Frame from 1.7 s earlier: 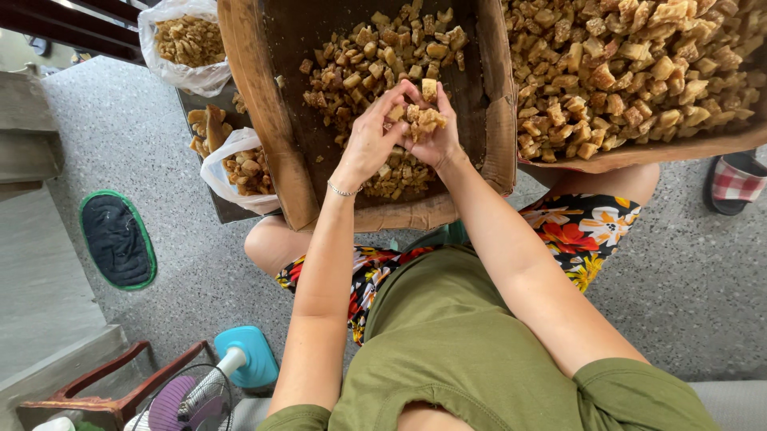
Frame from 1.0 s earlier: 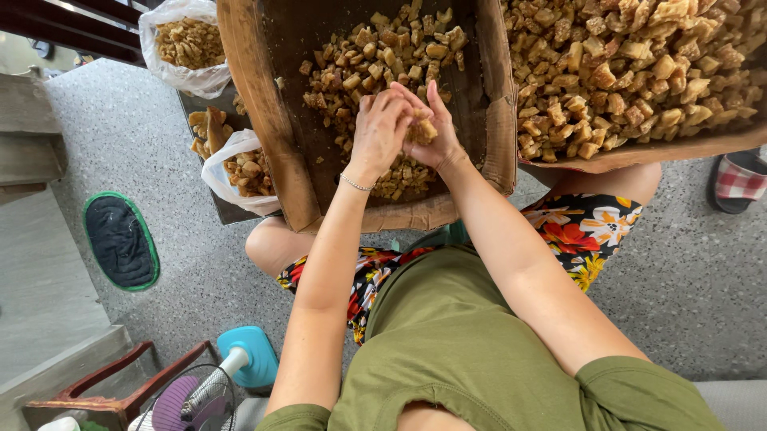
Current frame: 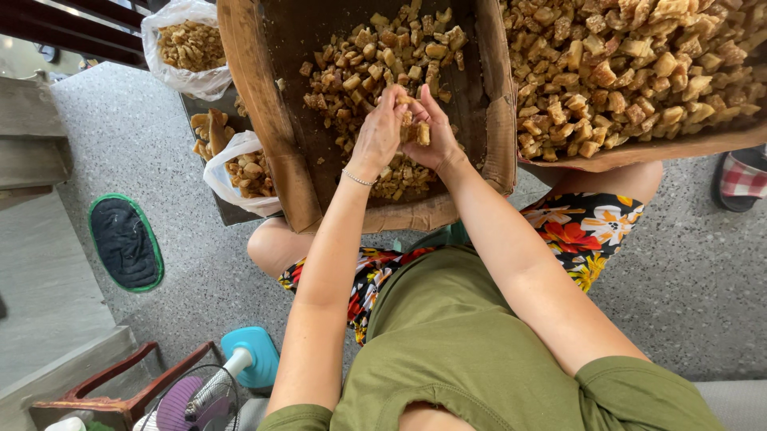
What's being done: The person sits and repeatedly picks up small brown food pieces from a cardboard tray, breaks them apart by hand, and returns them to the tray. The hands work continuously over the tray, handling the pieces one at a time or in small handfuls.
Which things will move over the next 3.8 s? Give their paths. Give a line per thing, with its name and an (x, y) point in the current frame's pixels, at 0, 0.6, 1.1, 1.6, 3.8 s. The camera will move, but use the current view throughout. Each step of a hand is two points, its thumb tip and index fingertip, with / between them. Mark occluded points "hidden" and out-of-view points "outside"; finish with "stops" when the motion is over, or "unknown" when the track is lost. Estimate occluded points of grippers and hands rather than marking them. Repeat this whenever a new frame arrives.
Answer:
left hand: (403, 105)/(403, 98) (410, 122)/(412, 97) (421, 121)/(424, 107) (420, 121)/(419, 101) (358, 138)/(353, 123)
right hand: (429, 84)/(394, 91) (453, 79)/(399, 80) (443, 81)/(402, 94) (438, 81)/(399, 98) unknown

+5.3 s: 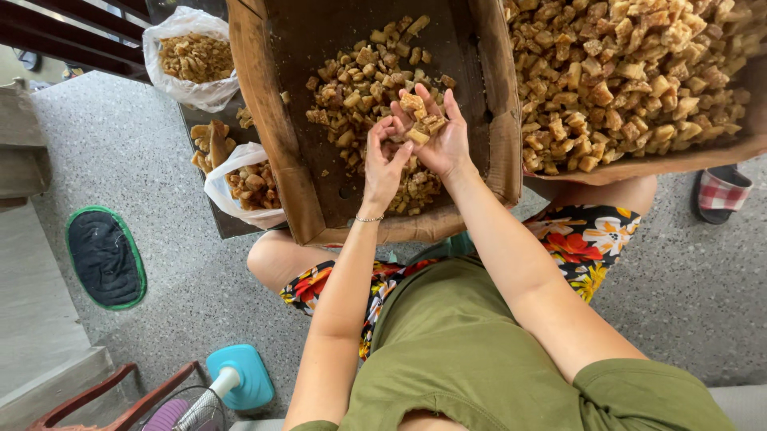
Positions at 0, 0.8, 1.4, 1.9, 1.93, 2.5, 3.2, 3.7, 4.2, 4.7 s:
handful of brown fried food pieces: (421, 117) (422, 135) (418, 130) (421, 132) (419, 131) (413, 145) (413, 144) (421, 154) (474, 94) (468, 109)
left hand: (407, 146)/(391, 120) (412, 136)/(416, 113) (419, 148)/(414, 126) (417, 149)/(420, 125) (419, 151)/(422, 127) (407, 138)/(405, 121) (402, 132)/(397, 129) (419, 140)/(417, 132) (410, 108)/(416, 97) (428, 105)/(434, 87)
right hand: (451, 90)/(420, 84) (458, 99)/(403, 96) (436, 105)/(397, 102) (454, 101)/(399, 100) (455, 101)/(398, 100) (420, 112)/(402, 119) (409, 120)/(405, 123) (416, 111)/(411, 127) (494, 67)/(476, 64) (494, 81)/(475, 78)

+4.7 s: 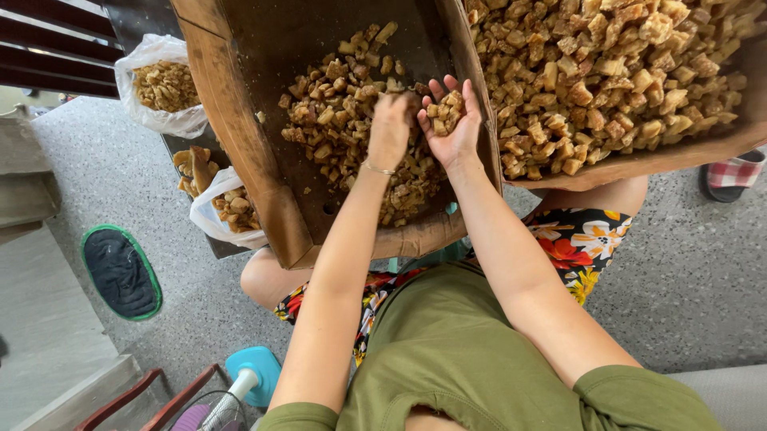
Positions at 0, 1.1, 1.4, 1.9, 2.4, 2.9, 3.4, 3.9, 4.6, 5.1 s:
handful of brown fried food pieces: (446, 113) (391, 161) (397, 158) (403, 155) (411, 147) (406, 153) (404, 153) (387, 149) (393, 148) (389, 162)
small golden fried food piece: hidden (371, 155) (330, 172) hidden hidden hidden hidden hidden hidden hidden
left hand: (406, 110)/(411, 91) (370, 165)/(364, 150) (326, 182)/(321, 169) (221, 201)/(212, 200) (243, 160)/(235, 148) (337, 109)/(311, 91) (342, 136)/(326, 100) (367, 153)/(373, 129) (359, 129)/(379, 121) (371, 139)/(368, 143)
right hand: (470, 82)/(450, 80) (394, 138)/(379, 129) (398, 131)/(385, 128) (405, 130)/(396, 126) (420, 122)/(406, 119) (413, 128)/(402, 124) (410, 130)/(400, 123) (420, 116)/(386, 114) (415, 116)/(385, 121) (376, 143)/(371, 142)

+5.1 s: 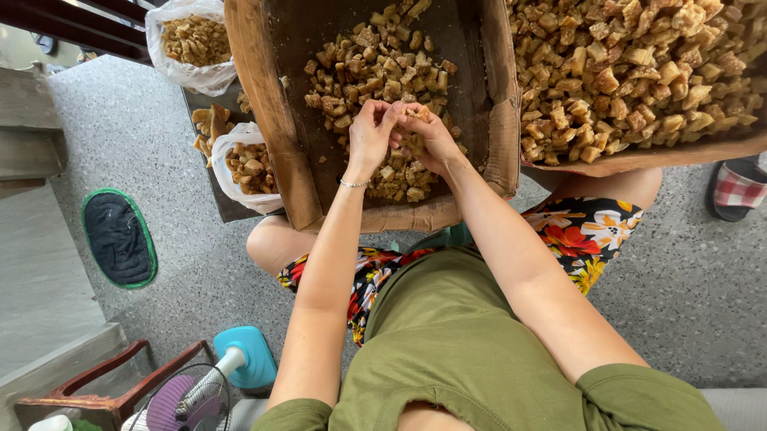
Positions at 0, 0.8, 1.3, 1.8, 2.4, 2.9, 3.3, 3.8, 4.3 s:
handful of brown fried food pieces: (413, 133) (417, 125) (531, 37) hidden hidden hidden hidden hidden hidden
left hand: (398, 108)/(393, 113) (390, 121)/(383, 96) (348, 139)/(343, 125) (384, 111)/(371, 83) (413, 96)/(415, 68) (404, 107)/(404, 78) (395, 102)/(402, 80) (406, 98)/(417, 87) (369, 99)/(381, 93)
right hand: (403, 111)/(397, 110) (429, 94)/(410, 92) (543, 2)/outside (555, 1)/outside (452, 102)/(456, 91) (447, 97)/(448, 90) (448, 91)/(446, 83) (444, 74)/(410, 73) (434, 87)/(415, 87)

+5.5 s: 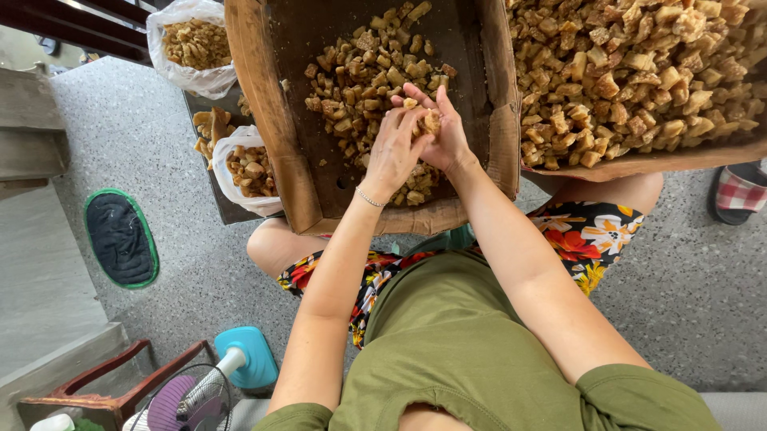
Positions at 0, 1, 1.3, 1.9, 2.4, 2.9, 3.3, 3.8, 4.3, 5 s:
handful of brown fried food pieces: (425, 121) (458, 100) (444, 101) (424, 112) (423, 109) (424, 112) (420, 117) (413, 127) (416, 117) (432, 108)
left hand: (430, 139)/(424, 116) (418, 140)/(418, 111) (393, 121)/(395, 103) (411, 119)/(411, 102) (403, 129)/(405, 107) (424, 130)/(419, 99) (414, 117)/(407, 108) (405, 115)/(400, 110) (375, 110)/(390, 92) (298, 108)/(291, 90)
right hand: (446, 87)/(406, 86) (477, 78)/(466, 66) (467, 76)/(446, 67) (449, 81)/(418, 78) (458, 78)/(420, 73) (461, 80)/(409, 82) (437, 84)/(405, 94) (414, 100)/(406, 104) (437, 87)/(413, 86) (451, 81)/(428, 80)

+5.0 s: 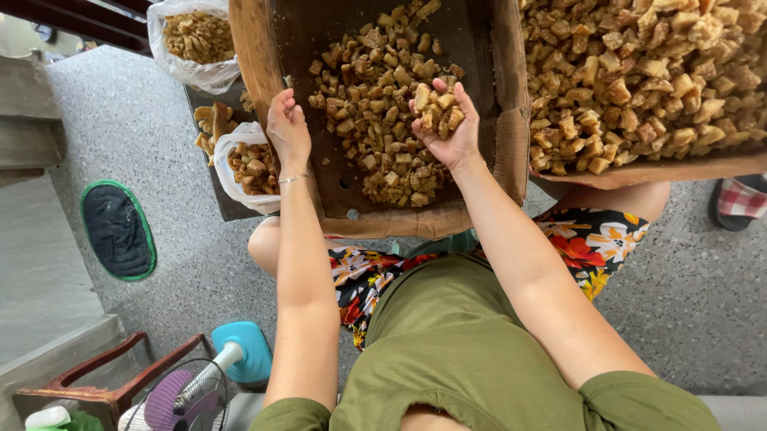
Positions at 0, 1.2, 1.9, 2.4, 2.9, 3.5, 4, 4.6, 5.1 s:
handful of brown fried food pieces: (439, 110) (436, 117) (466, 91) hidden hidden hidden hidden hidden hidden
handful of brown fried food pieces: hidden hidden hidden hidden hidden (361, 115) (432, 123) (434, 118) (435, 127)
left hand: (302, 107)/(296, 88) (422, 134)/(436, 83) (353, 142)/(349, 126) (337, 145)/(325, 131) (347, 123)/(334, 97) (350, 115)/(362, 103) (344, 111)/(349, 102) (356, 120)/(358, 110) (404, 126)/(405, 92)
right hand: (458, 83)/(435, 82) (448, 88)/(421, 80) (496, 61)/(473, 56) outside (416, 129)/(413, 114) (432, 105)/(417, 106) (443, 99)/(424, 106) (451, 94)/(431, 95) (471, 93)/(428, 101)

